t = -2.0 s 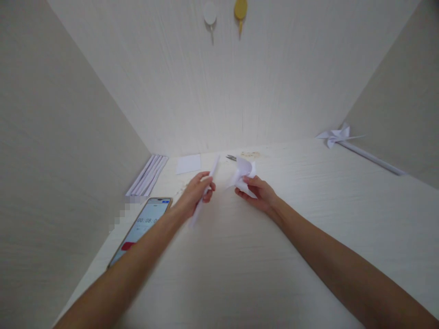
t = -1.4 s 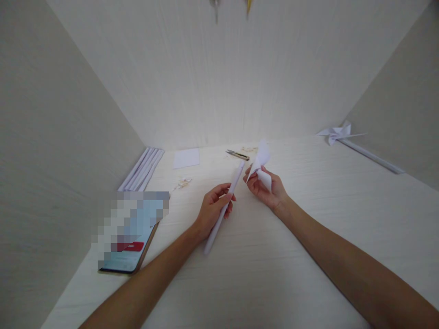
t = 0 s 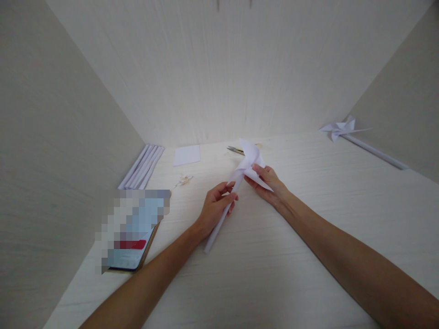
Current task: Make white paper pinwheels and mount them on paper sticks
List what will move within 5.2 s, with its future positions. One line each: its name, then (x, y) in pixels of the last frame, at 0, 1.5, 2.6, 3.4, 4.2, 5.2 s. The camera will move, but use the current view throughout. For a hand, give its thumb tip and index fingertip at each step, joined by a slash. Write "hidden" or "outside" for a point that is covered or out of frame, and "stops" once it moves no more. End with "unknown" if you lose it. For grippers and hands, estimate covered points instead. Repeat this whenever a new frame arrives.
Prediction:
white paper pinwheel head: (250, 165) (219, 152) (304, 126) (334, 128) (328, 131) (333, 129)
rolled white paper stick: (224, 213) (220, 202) (327, 166) (367, 149) (359, 147) (373, 151)
left hand: (238, 193)/(239, 186) (225, 181)/(220, 173) (222, 182)/(215, 173) (225, 182)/(221, 174) (227, 181)/(223, 174) (228, 185)/(224, 175)
right hand: (250, 165)/(257, 170) (244, 170)/(247, 173) (324, 175)/(330, 171) (368, 153)/(370, 154) (363, 154)/(365, 152) (308, 161)/(310, 163)

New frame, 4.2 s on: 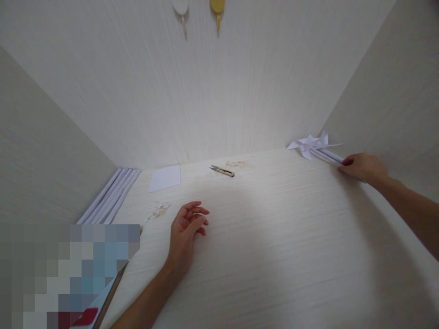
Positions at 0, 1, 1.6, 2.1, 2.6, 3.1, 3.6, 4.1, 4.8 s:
rolled white paper stick: (336, 163) (346, 168) stops
rolled white paper stick: hidden hidden hidden hidden (110, 210) (206, 239) (173, 224) (170, 224) (136, 191)
left hand: (204, 215)/(200, 204) (205, 220)/(202, 206) (200, 219)/(199, 228) (111, 203)/(112, 200) (111, 199)/(115, 197) (204, 253)/(199, 262) (175, 227)/(164, 232) (148, 195)/(152, 197) (142, 180)/(144, 180)
right hand: (340, 169)/(341, 166) (289, 183)/(291, 185) (213, 224)/(216, 227) (213, 228)/(213, 230) (213, 228)/(213, 231) (211, 224)/(215, 227) (210, 229)/(212, 231) stops

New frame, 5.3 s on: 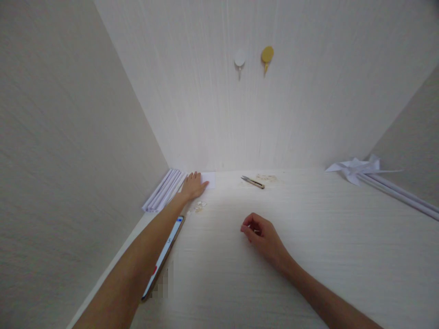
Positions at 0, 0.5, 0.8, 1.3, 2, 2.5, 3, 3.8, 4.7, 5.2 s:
white paper square: (204, 180) (205, 180) (205, 178) (215, 169) (245, 231) (240, 220) (242, 219) (244, 208) (249, 227) (239, 234)
left hand: (207, 182)/(200, 176) (211, 182)/(201, 174) (211, 182)/(202, 175) (215, 167)/(215, 173) (249, 234)/(247, 219) (236, 219)/(234, 227) (239, 219)/(239, 219) (233, 212)/(236, 215) (237, 215)/(234, 204) (229, 207)/(234, 208)
right hand: (244, 227)/(245, 231) (244, 228)/(245, 231) (244, 229)/(245, 231) (246, 224)/(248, 227) (254, 220)/(255, 218) (266, 211)/(266, 208) (253, 228)/(253, 218) (255, 214)/(258, 219) (252, 218)/(258, 222) (243, 231)/(251, 232)

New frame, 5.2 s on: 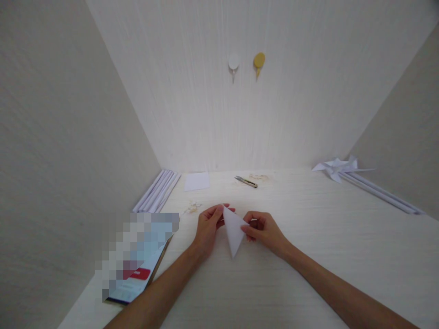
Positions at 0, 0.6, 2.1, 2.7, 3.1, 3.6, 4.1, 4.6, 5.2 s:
white paper square: (235, 230) (233, 230) (242, 252) (242, 250) (248, 217) (230, 228) stops
left hand: (224, 205)/(229, 206) (224, 205)/(227, 207) (245, 221)/(246, 231) (251, 226)/(249, 236) (239, 214)/(237, 218) (229, 208)/(229, 205) (223, 203)/(228, 205) stops
right hand: (238, 227)/(245, 228) (238, 229)/(245, 229) (245, 216)/(251, 228) (246, 216)/(254, 227) (263, 198)/(264, 211) (238, 233)/(242, 231) stops

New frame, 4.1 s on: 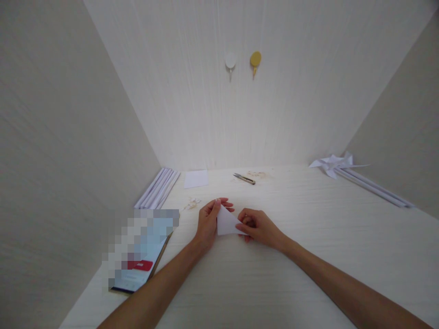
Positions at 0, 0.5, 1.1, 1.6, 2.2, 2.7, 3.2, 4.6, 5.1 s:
white paper square: (227, 223) (227, 225) (227, 225) (226, 225) (226, 220) (226, 222) (238, 238) (220, 220) (218, 224)
left hand: (221, 199)/(227, 200) (223, 199)/(227, 200) (222, 199)/(227, 199) (219, 200)/(223, 205) (223, 199)/(224, 201) (222, 200)/(226, 207) (239, 214)/(236, 219) (211, 198)/(213, 201) (205, 198)/(209, 208)
right hand: (235, 227)/(241, 226) (234, 228)/(241, 227) (234, 229)/(241, 227) (235, 230)/(241, 228) (233, 226)/(239, 226) (234, 230)/(237, 227) (234, 218)/(240, 229) (234, 220)/(245, 233) (231, 227)/(245, 239)

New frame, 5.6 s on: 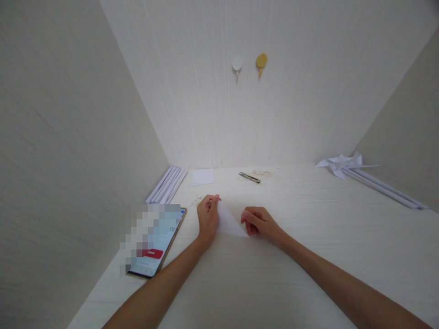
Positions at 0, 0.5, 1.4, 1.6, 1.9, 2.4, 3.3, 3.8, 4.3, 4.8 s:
white paper square: (228, 223) (237, 209) (243, 209) (247, 212) (248, 225) (245, 231) (232, 197) (235, 200) (241, 220) (239, 220)
left hand: (217, 195)/(219, 203) (233, 200)/(234, 206) (237, 203)/(238, 218) (243, 208)/(241, 223) (245, 216)/(242, 231) (246, 223)/(239, 234) (232, 200)/(232, 210) (234, 203)/(229, 213) (246, 220)/(237, 223) (244, 229)/(233, 223)
right hand: (241, 212)/(243, 225) (241, 209)/(245, 216) (248, 203)/(250, 208) (245, 207)/(254, 214) (249, 204)/(256, 215) (252, 203)/(260, 220) (244, 205)/(249, 220) (241, 214)/(250, 215) (237, 229)/(249, 226) (237, 231)/(245, 230)

